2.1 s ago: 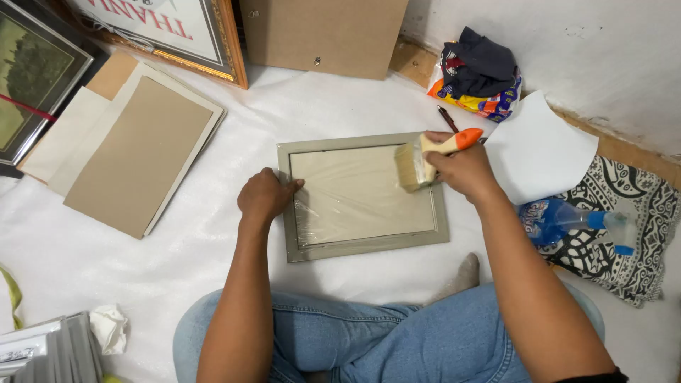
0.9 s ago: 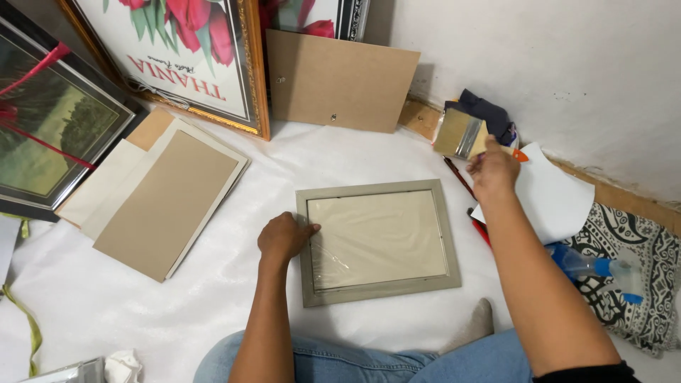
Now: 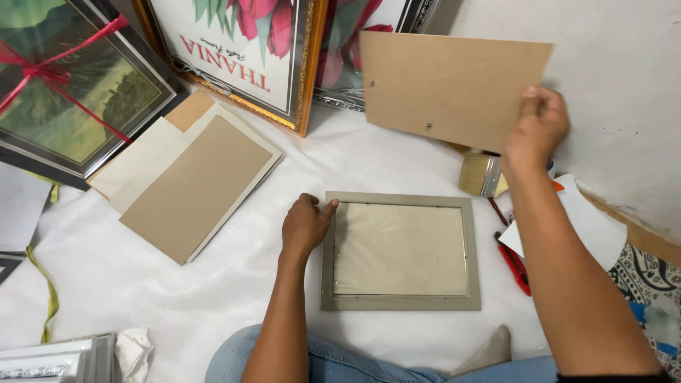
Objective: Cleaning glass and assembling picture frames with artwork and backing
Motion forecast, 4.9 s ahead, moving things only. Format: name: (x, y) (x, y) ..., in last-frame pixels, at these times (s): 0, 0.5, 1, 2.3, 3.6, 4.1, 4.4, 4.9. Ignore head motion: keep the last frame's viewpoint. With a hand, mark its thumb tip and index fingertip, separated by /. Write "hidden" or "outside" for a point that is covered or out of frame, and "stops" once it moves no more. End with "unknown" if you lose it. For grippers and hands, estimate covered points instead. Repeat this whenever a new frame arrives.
brown backing board with metal hangers: (452, 90) (434, 251) (401, 273) (408, 282) (402, 251) (404, 257) stops
left hand: (335, 201)/(314, 207) (350, 234)/(348, 221) (336, 268)/(322, 258) (348, 275)/(329, 260) (385, 303)/(398, 260) (355, 311)/(361, 257) (345, 308)/(328, 257) (350, 309)/(327, 258)
right hand: (530, 96)/(526, 95) (514, 231)/(519, 228) (457, 265)/(466, 254) (455, 276)/(463, 265) (449, 273)/(460, 238) (459, 314)/(469, 244) stops

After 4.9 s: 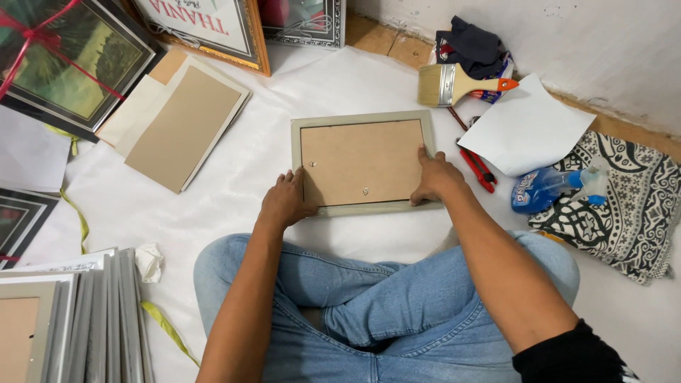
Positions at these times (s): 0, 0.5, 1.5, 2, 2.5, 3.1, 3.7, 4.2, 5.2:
left hand: (319, 212)/(298, 172) (322, 208)/(301, 168) (325, 211)/(302, 170) (390, 243)/(372, 205) (399, 209)/(397, 159) (396, 190)/(410, 150) (408, 184)/(408, 148) (407, 187)/(405, 153) (326, 174)/(316, 153)
right hand: (414, 203)/(423, 150) (430, 175)/(429, 167) (415, 178)/(425, 168) (417, 171)/(424, 151) (433, 166)/(428, 161) (433, 164)/(437, 168) (429, 159)/(435, 164) (435, 159)/(437, 161) (417, 191)/(441, 160)

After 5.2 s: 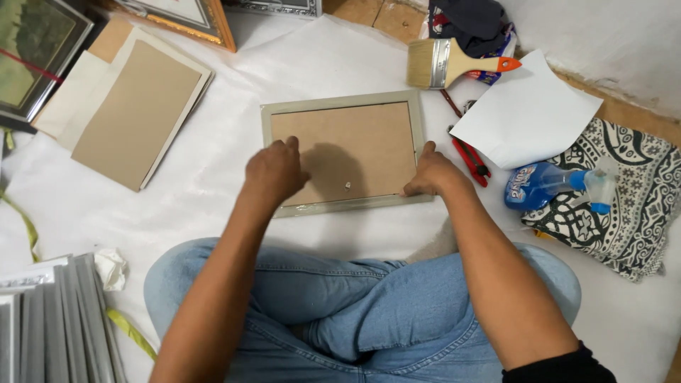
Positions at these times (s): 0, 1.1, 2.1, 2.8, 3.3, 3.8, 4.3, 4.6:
left hand: (302, 177)/(290, 153) (289, 205)/(297, 162) (296, 205)/(300, 163) (295, 205)/(299, 164) (274, 171)/(260, 159) (278, 185)/(261, 167) (294, 205)/(268, 172) (293, 194)/(266, 171)
right hand: (403, 194)/(430, 157) (394, 190)/(425, 158) (308, 219)/(307, 207) (319, 236)/(326, 226) (410, 181)/(415, 157) (411, 180)/(416, 158) (401, 192)/(405, 162) (399, 185)/(404, 160)

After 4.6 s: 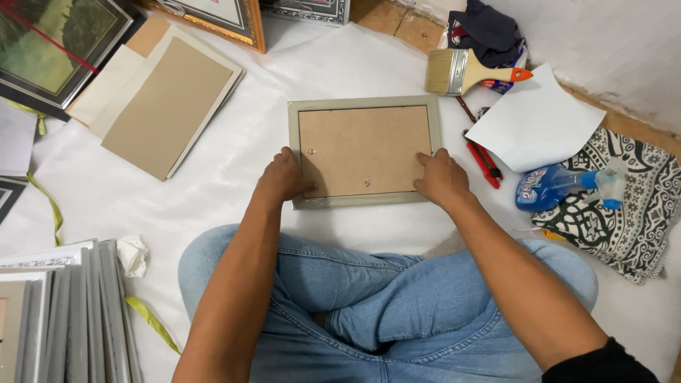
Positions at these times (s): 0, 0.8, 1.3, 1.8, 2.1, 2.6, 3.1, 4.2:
wide paintbrush with orange-tipped wooden handle: (473, 72) (473, 72) (473, 72) (480, 74) (477, 76) (469, 71) (333, 190) (311, 203)
left hand: (314, 187)/(288, 164) (308, 172)/(282, 157) (306, 165)/(280, 148) (303, 165)/(285, 152) (302, 163)/(289, 149) (301, 163)/(288, 151) (304, 164)/(288, 150) (308, 169)/(249, 126)
right hand: (420, 180)/(423, 156) (415, 174)/(427, 151) (448, 144)/(461, 131) (489, 66)/(490, 83) (484, 69)/(482, 84) (460, 64)/(468, 68) (328, 199)/(319, 172) (314, 217)/(310, 208)

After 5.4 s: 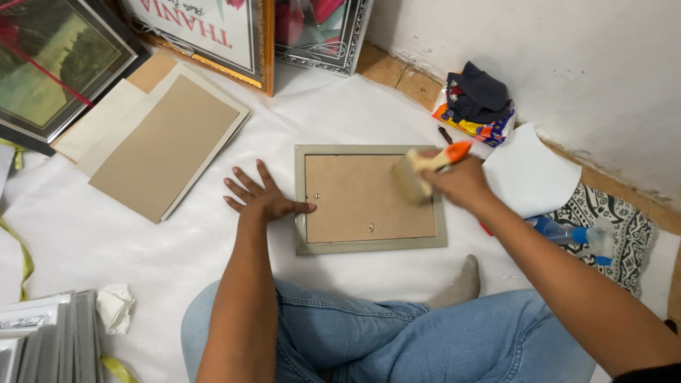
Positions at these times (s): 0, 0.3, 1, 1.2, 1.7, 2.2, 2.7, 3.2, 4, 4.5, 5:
wide paintbrush with orange-tipped wooden handle: (426, 168) (468, 159) (462, 167) (438, 211) (447, 162) (433, 168) (403, 177) (397, 219) (425, 218) (437, 187) (438, 178)
right hand: (426, 176)/(426, 158) (463, 161)/(468, 142) (458, 174)/(463, 163) (439, 214)/(437, 202) (444, 163)/(449, 155) (435, 171)/(439, 159) (400, 187)/(400, 170) (397, 223)/(397, 205) (427, 222)/(420, 204) (440, 187)/(438, 173) (442, 183)/(441, 166)

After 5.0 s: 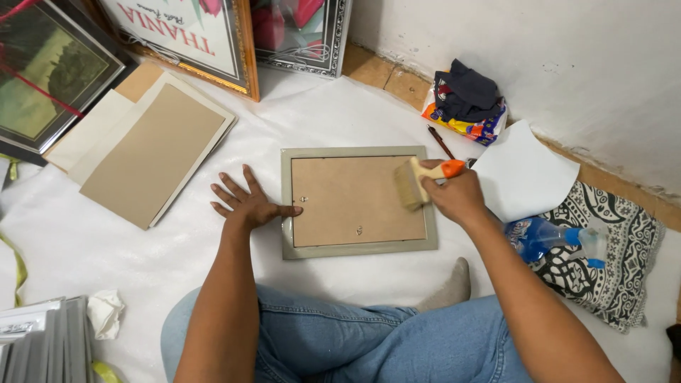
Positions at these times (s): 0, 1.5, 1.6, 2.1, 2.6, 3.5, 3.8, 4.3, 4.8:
wide paintbrush with orange-tipped wooden handle: (424, 179) (419, 199) (417, 197) (402, 198) (387, 218) (403, 208) (440, 170) (451, 155) (397, 202)
right hand: (427, 184)/(426, 167) (421, 201)/(420, 186) (419, 196)/(414, 180) (404, 205)/(398, 189) (390, 227)/(384, 208) (407, 209)/(402, 192) (438, 177)/(440, 162) (448, 158)/(453, 143) (401, 197)/(395, 186)

